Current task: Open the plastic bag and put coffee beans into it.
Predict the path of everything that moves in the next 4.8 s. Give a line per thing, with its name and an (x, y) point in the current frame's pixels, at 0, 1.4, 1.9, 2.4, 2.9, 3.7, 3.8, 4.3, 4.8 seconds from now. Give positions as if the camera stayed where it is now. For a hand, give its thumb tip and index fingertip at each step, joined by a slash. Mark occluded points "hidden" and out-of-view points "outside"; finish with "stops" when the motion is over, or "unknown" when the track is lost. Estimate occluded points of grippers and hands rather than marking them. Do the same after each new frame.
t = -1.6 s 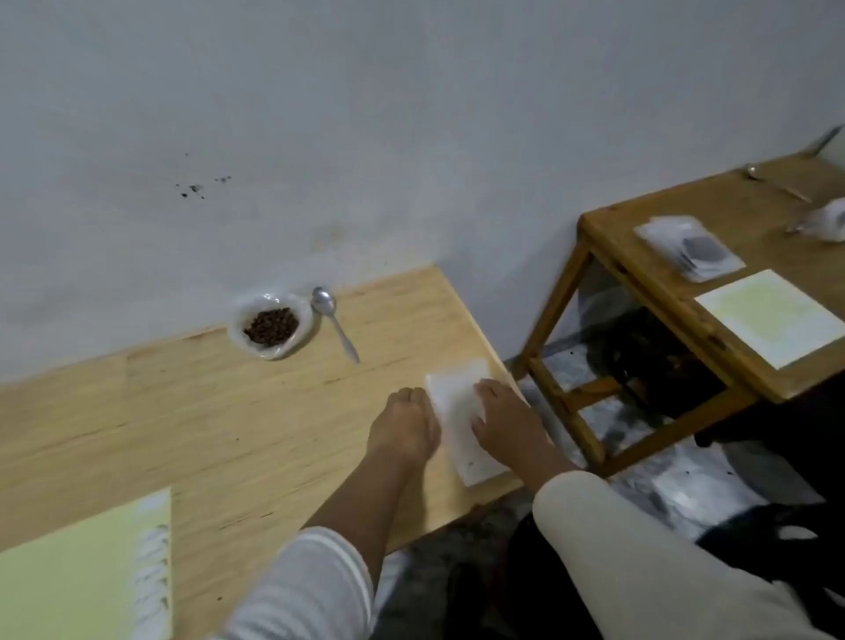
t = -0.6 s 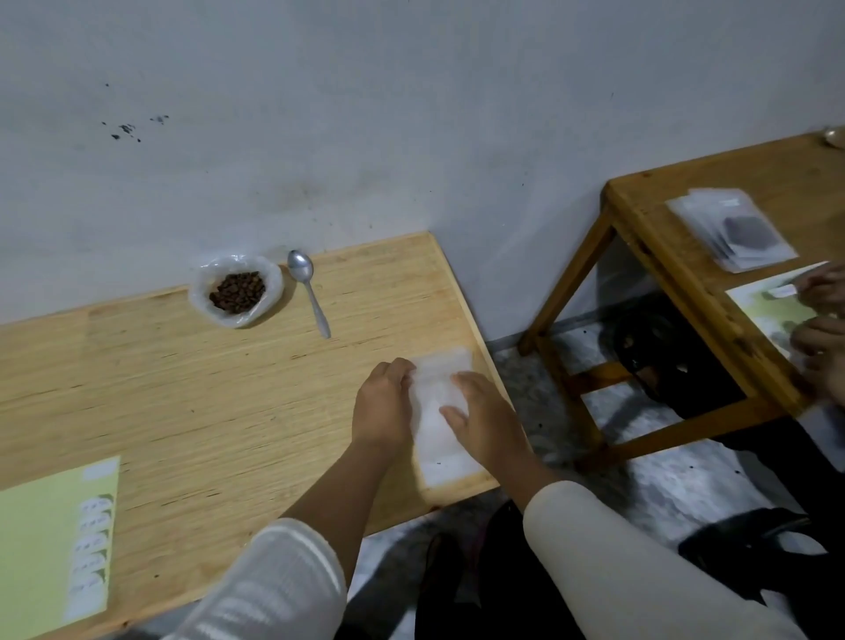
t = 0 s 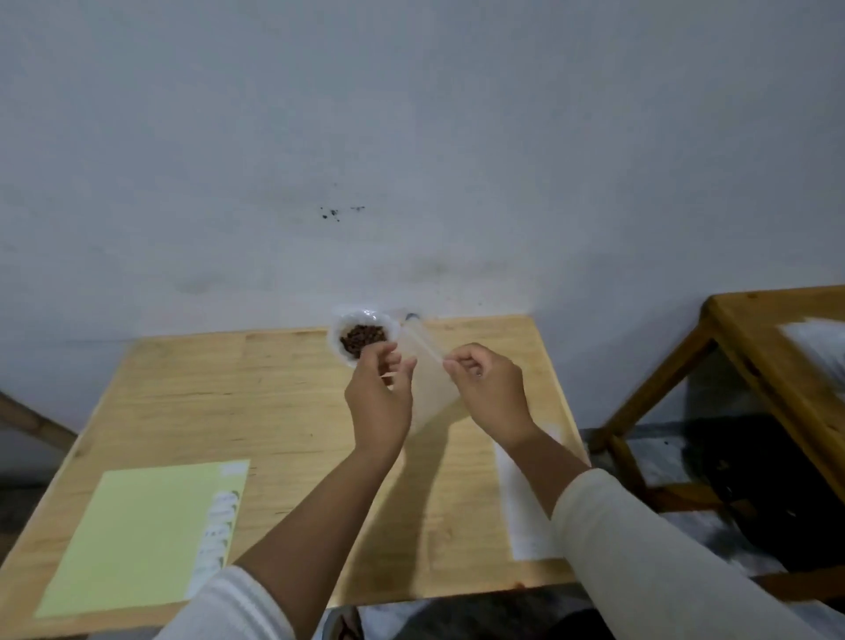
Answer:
clear zip plastic bag: (425, 379) (324, 324) (329, 361) (312, 368) (310, 368) (315, 363) (318, 361) (329, 350) (322, 352)
metal spoon: (422, 333) (422, 333) (422, 333) (421, 344) (427, 344) (400, 346) (403, 348) (399, 331) (403, 339)
left hand: (411, 359)/(396, 343) (294, 325)/(302, 315) (357, 392)/(323, 302) (339, 386)/(300, 338) (340, 380)/(292, 336) (342, 371)/(294, 333) (344, 367)/(295, 332) (352, 360)/(306, 323) (345, 360)/(298, 324)
right hand: (448, 363)/(444, 364) (352, 328)/(337, 325) (334, 347)/(320, 337) (415, 363)/(420, 360) (434, 356)/(433, 359) (401, 330)/(390, 333) (408, 334)/(397, 334) (414, 306)/(395, 310) (410, 313)/(398, 321)

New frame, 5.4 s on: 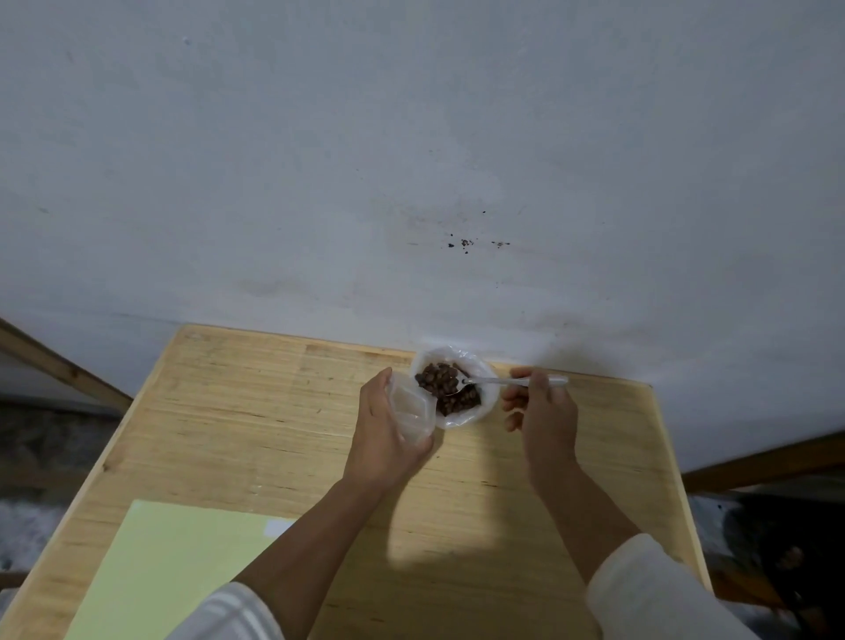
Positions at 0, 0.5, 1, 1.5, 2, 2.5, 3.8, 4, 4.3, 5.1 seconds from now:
clear zip plastic bag: (411, 406) (408, 407) (408, 408) (409, 407) (416, 416) (447, 440) (310, 613) (287, 615) (248, 615) (249, 569)
metal spoon: (499, 380) (503, 392) (500, 389) (463, 391) (535, 420) (560, 425) stops
left hand: (442, 428)/(386, 364) (437, 429)/(382, 366) (438, 430)/(384, 365) (438, 428)/(384, 363) (441, 441)/(389, 375) (478, 464)/(419, 398) (287, 499)/(289, 503) (271, 510)/(271, 514) (261, 507)/(261, 507) (257, 497)/(262, 473)
right hand: (536, 374)/(511, 375) (539, 382)/(518, 387) (533, 390)/(513, 386) (495, 381)/(484, 380) (556, 458)/(549, 460) (561, 452)/(567, 468) (369, 513)/(364, 514) (347, 519)/(343, 521) (299, 520)/(304, 510) (293, 526)/(289, 515)

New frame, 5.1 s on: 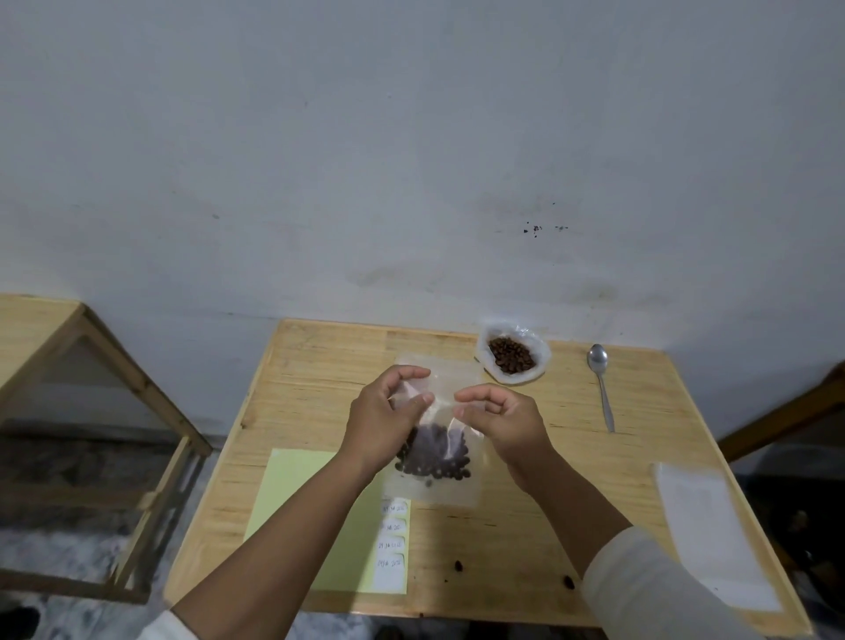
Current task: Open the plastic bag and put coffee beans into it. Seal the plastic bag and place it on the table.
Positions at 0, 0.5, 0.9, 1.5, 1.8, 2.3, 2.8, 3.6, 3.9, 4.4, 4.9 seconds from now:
clear zip plastic bag: (437, 433) (437, 479) (455, 504) (464, 506) stops
clear zip plastic bag: (710, 534) (710, 534) (710, 534) (710, 534) (710, 534) (716, 531) (741, 522) (629, 379) (573, 358) (543, 347) (555, 335)
left hand: (429, 392)/(432, 373) (422, 458)/(418, 434) (434, 498)/(429, 472) (461, 505)/(448, 510) (558, 504)/(554, 502) (678, 506)/(662, 478) (686, 489)/(672, 474) (602, 377)/(604, 359) (568, 368)/(567, 352) (536, 355)/(539, 355) (547, 344)/(546, 340)
right hand: (455, 411)/(456, 399) (451, 461)/(451, 453) (476, 489)/(476, 475) (486, 511)/(486, 514) (634, 502)/(635, 484) (708, 533)/(714, 510) (741, 484)/(755, 469) (617, 385)/(609, 375) (571, 368)/(572, 364) (538, 370)/(535, 357) (549, 349)/(549, 345)

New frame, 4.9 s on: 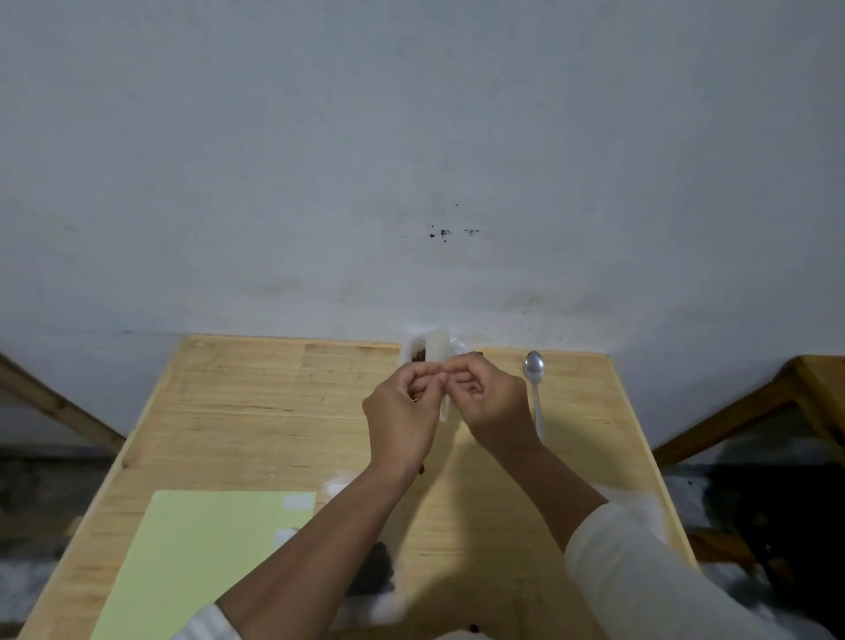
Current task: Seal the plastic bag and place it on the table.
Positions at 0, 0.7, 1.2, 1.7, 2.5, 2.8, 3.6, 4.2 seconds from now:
clear zip plastic bag: (438, 366) (459, 381) (449, 405) (423, 400) (397, 387) (403, 382) (407, 373) (410, 373)
metal spoon: (536, 389) (536, 389) (536, 389) (534, 386) (487, 373) (469, 369) (486, 350) (487, 350)
left hand: (442, 371)/(442, 366) (498, 428)/(460, 345) (474, 433)/(440, 368) (458, 418)/(402, 367) (430, 404)/(377, 357) (434, 396)/(382, 351) (440, 385)/(385, 343) (443, 384)/(388, 342)
right hand: (446, 375)/(442, 373) (478, 379)/(474, 375) (484, 389)/(470, 384) (538, 421)/(536, 416) (502, 366)/(492, 374) (485, 369)/(476, 365) (518, 330)/(500, 340) (516, 347)/(500, 347)

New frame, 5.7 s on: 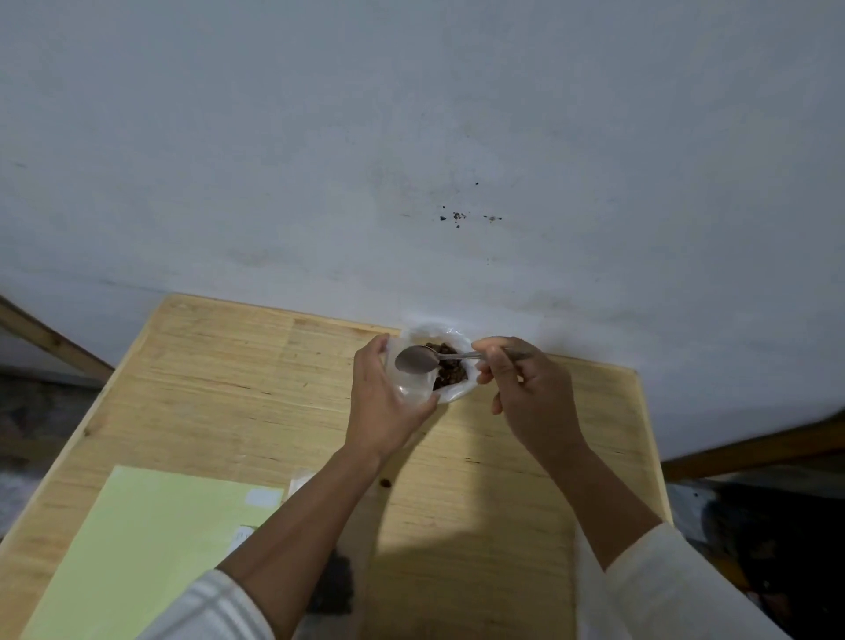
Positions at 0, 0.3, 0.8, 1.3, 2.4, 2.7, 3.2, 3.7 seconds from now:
clear zip plastic bag: (411, 372) (416, 368) (439, 391) (479, 410) (371, 551) (345, 553) (336, 557) (318, 560)
metal spoon: (458, 356) (482, 385) (563, 410) (561, 398) stops
left hand: (443, 390)/(385, 332) (447, 389)/(393, 328) (474, 413)/(416, 352) (521, 431)/(454, 366) (337, 447)/(337, 452) (328, 454)/(324, 467) (354, 486)/(343, 472) (322, 460)/(314, 461)
right hand: (494, 344)/(477, 346) (501, 415)/(497, 412) (564, 433)/(565, 436) (557, 392)/(558, 416) (434, 477)/(436, 474) (405, 480)/(404, 486) (370, 492)/(373, 491) (342, 535)/(341, 503)

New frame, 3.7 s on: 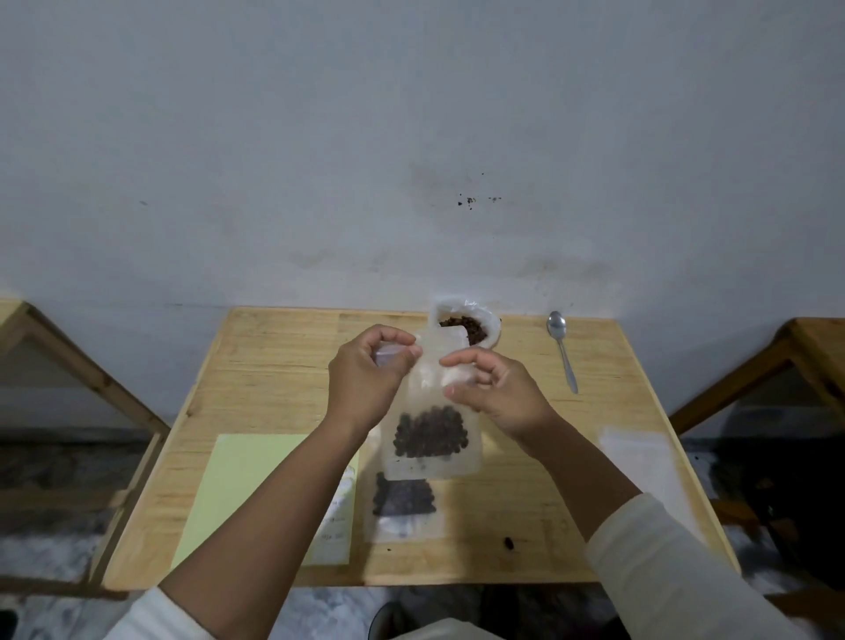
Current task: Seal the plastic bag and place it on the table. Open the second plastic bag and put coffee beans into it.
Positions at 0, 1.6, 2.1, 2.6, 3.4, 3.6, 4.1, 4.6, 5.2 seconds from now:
clear zip plastic bag: (430, 405) (407, 483) stops
clear zip plastic bag: (643, 475) (643, 475) (643, 475) (652, 487) (665, 487) (670, 465) (606, 364) (493, 331) (477, 331)
left hand: (420, 344)/(417, 343) (463, 433)/(460, 418) (623, 472)/(610, 476) (635, 473)/(623, 454) (633, 450)/(646, 451) (628, 425)/(647, 426) (585, 369)/(576, 344) (480, 336)/(481, 326) (466, 329)/(463, 319)
right hand: (442, 390)/(440, 366) (492, 450)/(498, 418) (659, 494)/(668, 473) (650, 500)/(652, 485) (663, 482)/(681, 452) (675, 429)/(692, 401) (603, 361)/(588, 356) (489, 345)/(479, 332) (475, 341)/(466, 335)

